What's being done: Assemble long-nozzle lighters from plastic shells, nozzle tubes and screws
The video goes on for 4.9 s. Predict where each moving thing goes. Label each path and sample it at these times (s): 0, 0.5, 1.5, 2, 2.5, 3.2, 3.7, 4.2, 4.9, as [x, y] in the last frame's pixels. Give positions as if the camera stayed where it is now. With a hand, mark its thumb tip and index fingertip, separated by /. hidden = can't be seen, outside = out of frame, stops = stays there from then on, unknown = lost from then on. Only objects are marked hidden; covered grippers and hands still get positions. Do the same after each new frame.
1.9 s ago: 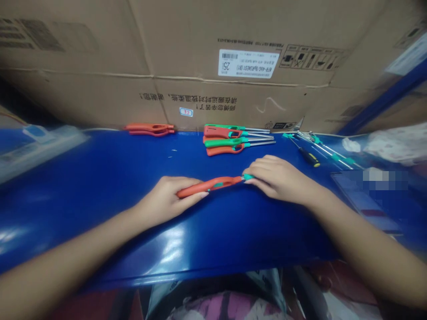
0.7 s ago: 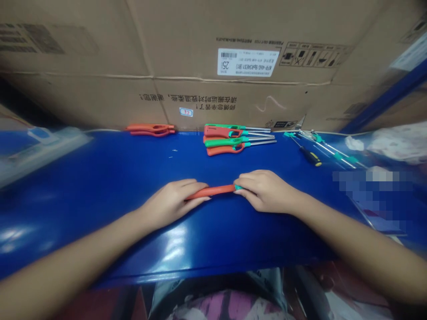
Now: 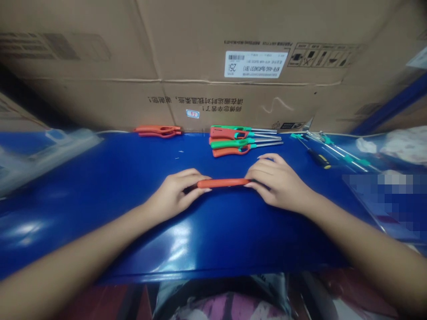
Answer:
orange long-nozzle lighter: [230, 182] [233, 185] [236, 191] stops
black and yellow screwdriver: [318, 157] [318, 157] [318, 157] [314, 152] [298, 156] [246, 172] [246, 171] [253, 170] [259, 170]
small silver screw: [177, 158] [177, 158] [177, 158] [177, 158] [176, 158] [203, 171] [203, 171] [210, 173] [215, 182]
left hand: [209, 190]/[213, 183] [210, 191]/[215, 180] [212, 198]/[214, 186] [185, 165]/[185, 160] [182, 159]/[177, 160] [198, 169]/[201, 170] [200, 170]/[202, 173] [203, 171]/[208, 169] [217, 187]/[219, 187]
right hand: [248, 182]/[247, 182] [247, 191]/[246, 194] [243, 191]/[238, 177] [306, 154]/[317, 147] unknown

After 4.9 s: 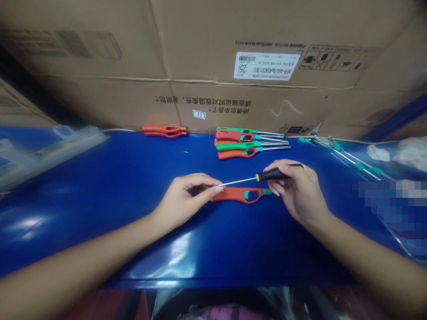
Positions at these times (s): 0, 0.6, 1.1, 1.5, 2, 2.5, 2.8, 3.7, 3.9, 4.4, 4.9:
orange long-nozzle lighter: [242, 194] [242, 194] [242, 194] [242, 194] [241, 195] [252, 202] stops
black and yellow screwdriver: [271, 174] [273, 176] [257, 176] [258, 172] [270, 164] [267, 178] [261, 184] [252, 190] [252, 191] [251, 192] [246, 194]
small silver screw: [221, 185] [228, 203] [228, 210] [227, 208] [233, 197] [234, 211] [229, 215] [225, 215] [224, 217] [225, 217] hidden
left hand: [223, 190]/[224, 191] [229, 206]/[232, 205] [232, 216]/[231, 216] [233, 215]/[230, 209] [214, 203]/[224, 189] [231, 221]/[237, 201] [233, 222]/[237, 205] stops
right hand: [277, 167]/[270, 171] [268, 172]/[276, 152] [263, 169]/[255, 132] [255, 171]/[260, 139] [270, 157]/[271, 129] [259, 179]/[277, 141] [255, 184]/[270, 147] [247, 194]/[262, 156] [248, 197]/[265, 160] [245, 197]/[262, 162] [243, 197]/[243, 162]

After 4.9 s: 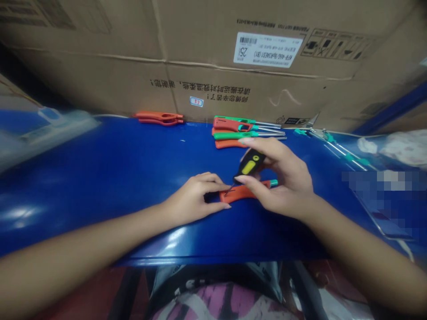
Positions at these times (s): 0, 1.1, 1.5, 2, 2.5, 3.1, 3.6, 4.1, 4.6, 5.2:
orange long-nozzle lighter: [247, 191] [258, 187] stops
black and yellow screwdriver: [246, 169] [269, 160] [263, 160] [261, 160] [268, 163] [258, 159] [270, 164] [257, 157] [264, 163] [257, 164]
left hand: [230, 207]/[233, 192] [244, 200]/[247, 185] [245, 200]/[249, 185] [242, 198]/[251, 190] stops
right hand: [240, 181]/[242, 144] [257, 164]/[253, 137] [269, 156]/[255, 131] [271, 155]/[254, 132] [259, 165]/[256, 143] [269, 159]/[255, 133] [256, 170]/[253, 145] [264, 161]/[252, 126] [258, 167]/[251, 144] [264, 164]/[249, 137]

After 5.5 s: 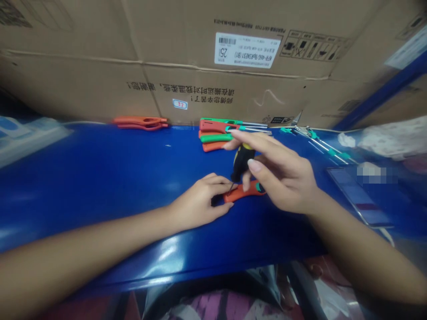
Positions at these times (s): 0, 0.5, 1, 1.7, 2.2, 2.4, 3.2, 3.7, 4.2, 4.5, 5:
orange long-nozzle lighter: [250, 189] [249, 189] [249, 189] [248, 190] [248, 191] [248, 190] [249, 189] [246, 190] [246, 189] [243, 188] [239, 160]
black and yellow screwdriver: [241, 165] [243, 166] [243, 172] [243, 170] [244, 171] [247, 171] [252, 164] [257, 167] [252, 166] [271, 168] [324, 120]
left hand: [232, 204]/[240, 193] [233, 203]/[240, 194] [234, 203]/[239, 196] [235, 203]/[240, 197] [235, 203]/[239, 196] [234, 202]/[240, 194] [234, 202]/[240, 194] [234, 202]/[239, 193] [234, 204]/[238, 195] [227, 203]/[237, 189] [221, 165]/[224, 158]
right hand: [249, 169]/[230, 140] [248, 166]/[235, 142] [242, 178]/[234, 162] [250, 173]/[230, 147] [250, 172]/[234, 147] [245, 175]/[233, 152] [242, 168]/[242, 152] [238, 174]/[239, 153] [249, 163]/[231, 144] [250, 173]/[253, 151] [313, 120]/[320, 119]

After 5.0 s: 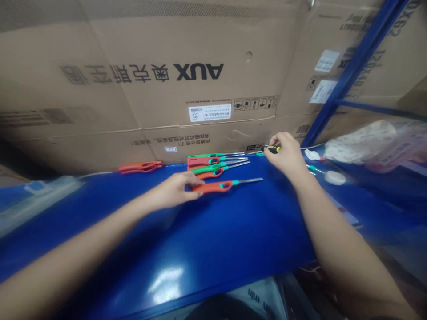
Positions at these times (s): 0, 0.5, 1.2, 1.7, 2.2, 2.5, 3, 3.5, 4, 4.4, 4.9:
orange long-nozzle lighter: [220, 187] [210, 156] [211, 160] stops
black and yellow screwdriver: [271, 149] [269, 169] [274, 176] stops
orange plastic shell half: [141, 169] [141, 169] [141, 169] [141, 169] [143, 168] [144, 168] [157, 173] [192, 209] [193, 205] [194, 202] [198, 205]
orange plastic shell half: [141, 165] [141, 165] [141, 165] [141, 165] [143, 165] [144, 165] [156, 170] [194, 206] [202, 195] [208, 187] [204, 225]
left hand: [202, 194]/[206, 188] [197, 158]/[200, 154] [201, 169]/[203, 166] [198, 182]/[201, 179] [166, 168]/[167, 166] [148, 169]/[147, 168] [160, 176]/[159, 178] [201, 212]/[202, 203] [190, 210]/[194, 194] [189, 209]/[192, 194] [194, 215]/[198, 194]
right hand: [267, 149]/[271, 148] [263, 175]/[265, 170] [229, 182]/[236, 183] [225, 187]/[218, 182] [225, 184]/[229, 185] [225, 184]/[225, 184] [223, 184]/[226, 184] [209, 217]/[206, 210] [219, 188]/[218, 190] [219, 185]/[223, 190] [215, 218]/[220, 209]

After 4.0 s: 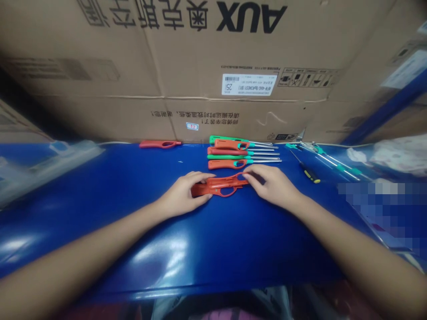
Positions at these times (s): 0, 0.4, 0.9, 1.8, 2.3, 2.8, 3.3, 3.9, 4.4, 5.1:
orange plastic shell half: [215, 190] [216, 188] [220, 192] [224, 188] stops
orange plastic shell half: [225, 181] [235, 174] [226, 215] [226, 206] [227, 205] stops
metal nozzle tube with green collar: hidden hidden hidden hidden hidden hidden hidden hidden [340, 158] [322, 150]
left hand: [211, 195]/[216, 178] [209, 193]/[214, 178] [215, 201]/[221, 179] [214, 203]/[225, 191] [213, 200]/[222, 192] [214, 198]/[223, 194] [213, 200]/[223, 195] [214, 199]/[222, 195] [220, 217]/[225, 200] [212, 213]/[218, 208]
right hand: [246, 177]/[243, 179] [248, 173]/[251, 179] [238, 208]/[245, 200] [243, 198]/[240, 196] [243, 198]/[241, 197] [243, 199]/[240, 197] [244, 198]/[240, 197] [258, 170]/[257, 172] [323, 162]/[329, 156] [313, 151]/[315, 148]

